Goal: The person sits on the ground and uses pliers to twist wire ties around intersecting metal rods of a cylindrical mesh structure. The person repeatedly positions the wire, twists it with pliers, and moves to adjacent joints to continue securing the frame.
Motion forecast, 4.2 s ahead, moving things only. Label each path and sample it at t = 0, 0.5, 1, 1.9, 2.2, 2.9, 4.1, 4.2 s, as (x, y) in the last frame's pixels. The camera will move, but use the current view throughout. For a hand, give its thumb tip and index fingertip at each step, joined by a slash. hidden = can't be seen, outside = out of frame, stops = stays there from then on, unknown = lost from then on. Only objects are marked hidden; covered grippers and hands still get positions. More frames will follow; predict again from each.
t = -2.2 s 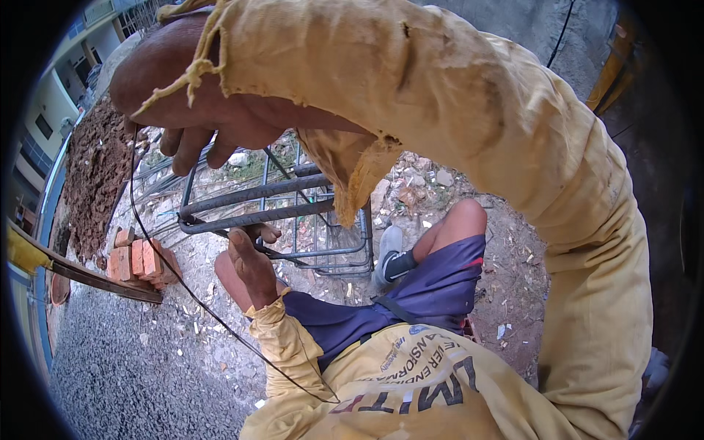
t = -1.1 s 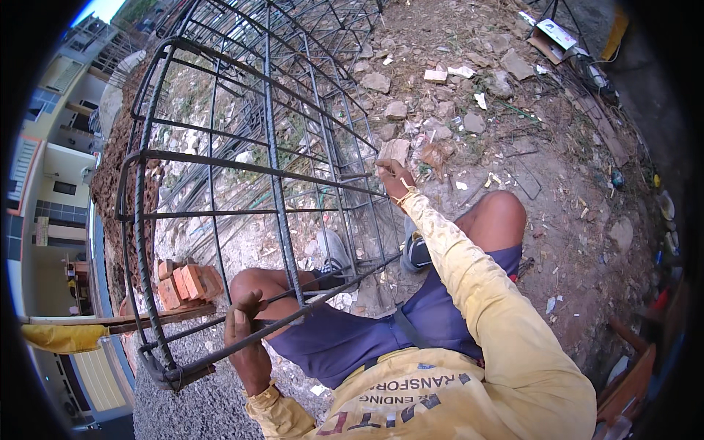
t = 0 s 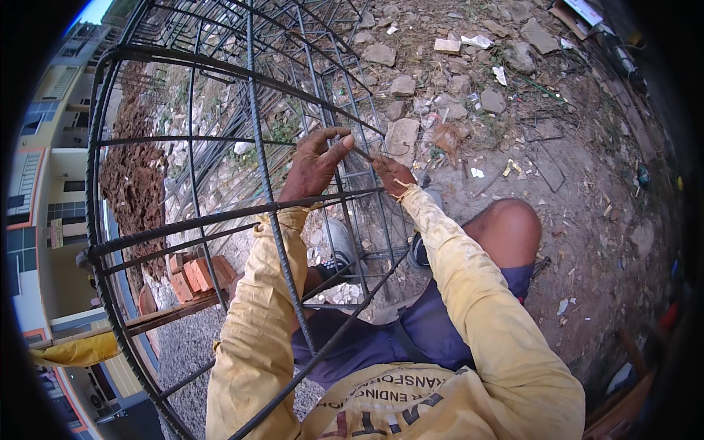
orange-handled pliers: hidden hidden hidden (527, 274) (533, 274) (431, 159) (433, 187) (437, 189)
left hand: (348, 141)/(344, 135) (355, 145)/(345, 139) (342, 136)/(344, 124) (357, 131)/(352, 140) (360, 131)/(345, 134) (356, 137)/(348, 140) (358, 133)/(331, 129) (358, 134)/(329, 128)
right hand: (373, 163)/(370, 159) (549, 24)/(527, 11) (540, 176)/(538, 179) (514, 277)/(513, 285) (522, 276)/(522, 280) (410, 178)/(426, 179) (398, 193)/(399, 197) (397, 193)/(399, 197)

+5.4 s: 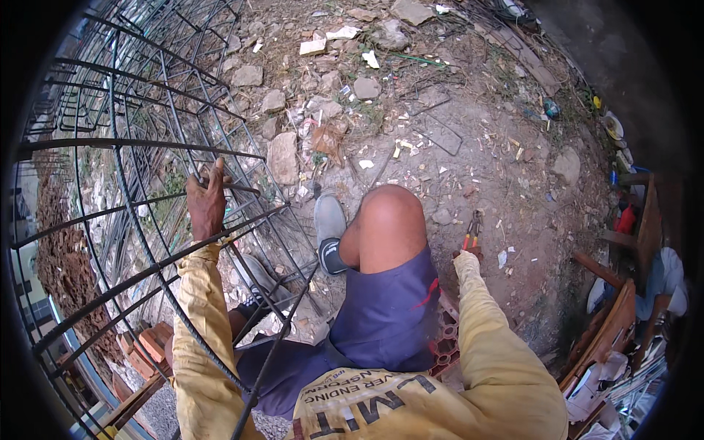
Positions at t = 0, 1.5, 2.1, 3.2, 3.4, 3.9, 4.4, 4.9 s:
orange-handled pliers: (473, 233) hidden hidden hidden hidden hidden hidden (435, 261)
thin black tie wire: hidden (240, 138) (231, 176) (222, 178) (226, 176) (209, 178) (249, 169) (252, 191)
left hand: (219, 162)/(213, 175) (242, 170)/(221, 183) (245, 174)/(242, 181) (239, 174)/(211, 163) (242, 177)/(217, 173) (242, 175)/(230, 174) (240, 179)/(231, 184) (241, 186)/(222, 192)
right hand: (457, 247)/(472, 245) (255, 131)/(248, 124) (230, 163)/(223, 161) (203, 170)/(209, 169) (209, 155)/(219, 166) (173, 164)/(184, 168) (257, 151)/(263, 162) (265, 174)/(263, 189)

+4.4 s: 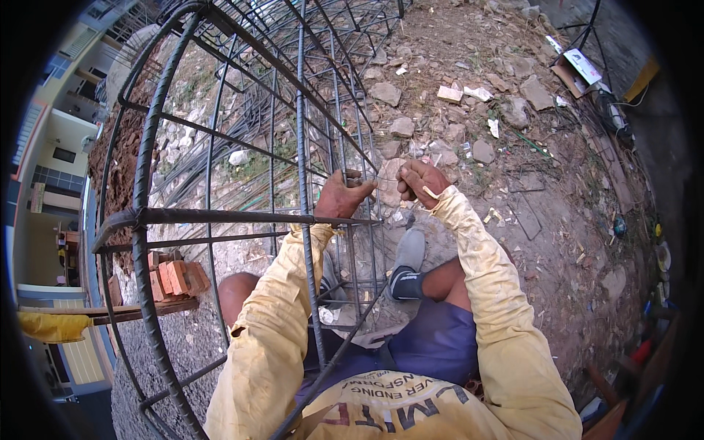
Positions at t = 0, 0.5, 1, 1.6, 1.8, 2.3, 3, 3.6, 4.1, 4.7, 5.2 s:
thin black tie wire: (385, 179) (379, 199) (360, 195) (356, 198) (358, 202) (348, 186) (351, 178) (339, 176) (359, 179) (368, 190) (368, 180)
left hand: (374, 183)/(358, 183) (372, 190)/(346, 185) (350, 193)/(353, 172) (347, 195)/(355, 190) (348, 195)/(354, 193) (344, 196)/(350, 198) (348, 187)/(348, 191) (313, 162)/(310, 169) (356, 166)/(346, 173) (356, 171)/(356, 167) (369, 177)/(362, 173)
right hand: (402, 169)/(400, 180) (399, 191)/(391, 201) (364, 207)/(362, 200) (360, 207)/(358, 197) (369, 214)/(363, 202) (348, 188)/(345, 181) (348, 171)/(346, 165) (361, 169)/(364, 168) (359, 192)/(373, 167) (360, 197)/(363, 178) (370, 182)/(375, 175)

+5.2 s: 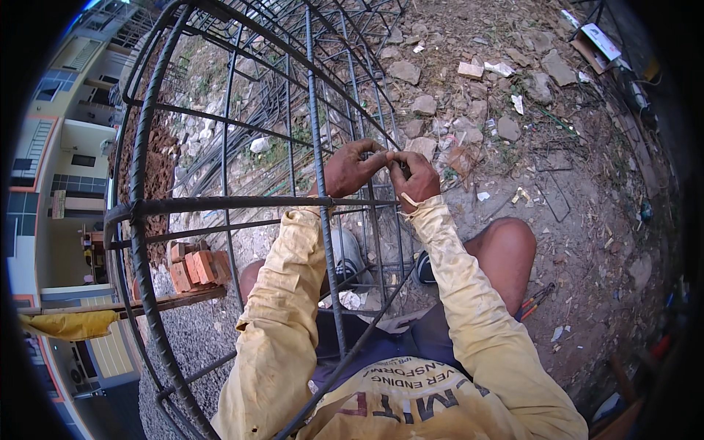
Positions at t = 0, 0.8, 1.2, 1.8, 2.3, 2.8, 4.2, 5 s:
thin black tie wire: (388, 159) (394, 169) (387, 164) (390, 181) (399, 192) (405, 201) (487, 214) (379, 200)
left hand: (389, 156)/(382, 153) (392, 160)/(381, 164) (372, 150)/(381, 167) (378, 180)/(389, 185) (373, 224)/(392, 193) (393, 209)/(395, 196) (385, 196)/(374, 194) (379, 193)/(371, 193)
right hand: (391, 162)/(396, 154) (396, 158)/(398, 164) (393, 161)/(397, 163) (395, 174)/(400, 178) (398, 175)/(405, 183) (401, 178)/(405, 185) (400, 213)/(403, 215) (386, 197)/(388, 195)

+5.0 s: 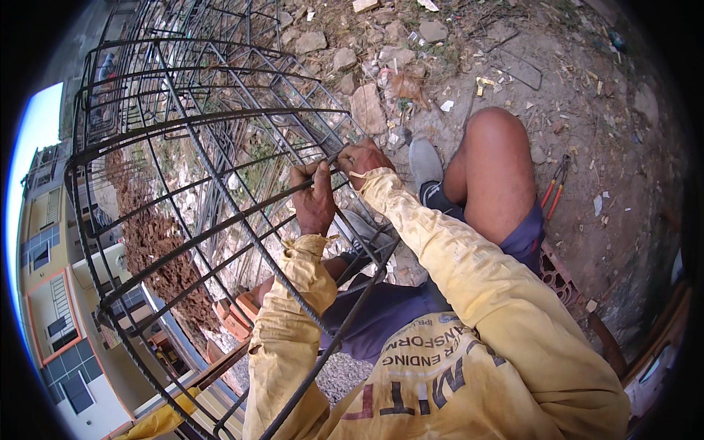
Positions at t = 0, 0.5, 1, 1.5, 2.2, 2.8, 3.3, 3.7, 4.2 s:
thin black tie wire: (337, 168) (336, 164) (338, 176) (339, 185) (333, 167) (337, 169) hidden hidden hidden
left hand: (323, 164)/(319, 169) (325, 163)/(319, 169) (323, 161)/(315, 174) (318, 161)/(316, 166) (324, 165)/(322, 166) (326, 167)/(324, 167) (312, 166)/(316, 170) (317, 166)/(321, 168) (340, 166)/(339, 163)
right hand: (340, 162)/(343, 159) (331, 152)/(335, 153) (332, 179)/(343, 170) (352, 193)/(349, 182) (334, 154)/(332, 149) (339, 156)/(340, 162) (331, 184)/(336, 189) (568, 138)/(572, 138) (537, 146)/(540, 144)

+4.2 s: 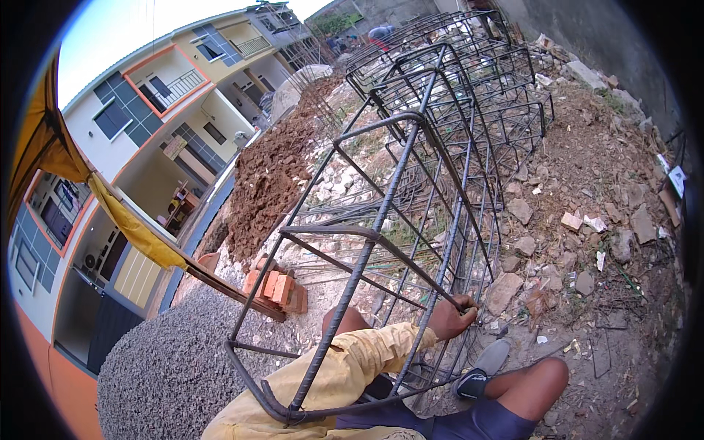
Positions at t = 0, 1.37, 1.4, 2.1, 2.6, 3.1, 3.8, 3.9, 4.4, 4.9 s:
orange-handled pliers: hidden (616, 430) (618, 423) (513, 291) (490, 319) (484, 330) (479, 334) (479, 335) (481, 329) (485, 328)
left hand: (479, 309)/(478, 306) (473, 294)/(469, 297) (471, 293)/(467, 297) (461, 294)/(453, 298) stops
right hand: (561, 413)/(564, 414) (543, 325)/(547, 306) (551, 325)/(555, 305) (523, 324)/(527, 302) (493, 356)/(494, 334) (481, 351)/(476, 338) (472, 363)/(482, 342) (472, 365)/(480, 347) (491, 354)/(499, 324) (494, 356)/(497, 321)

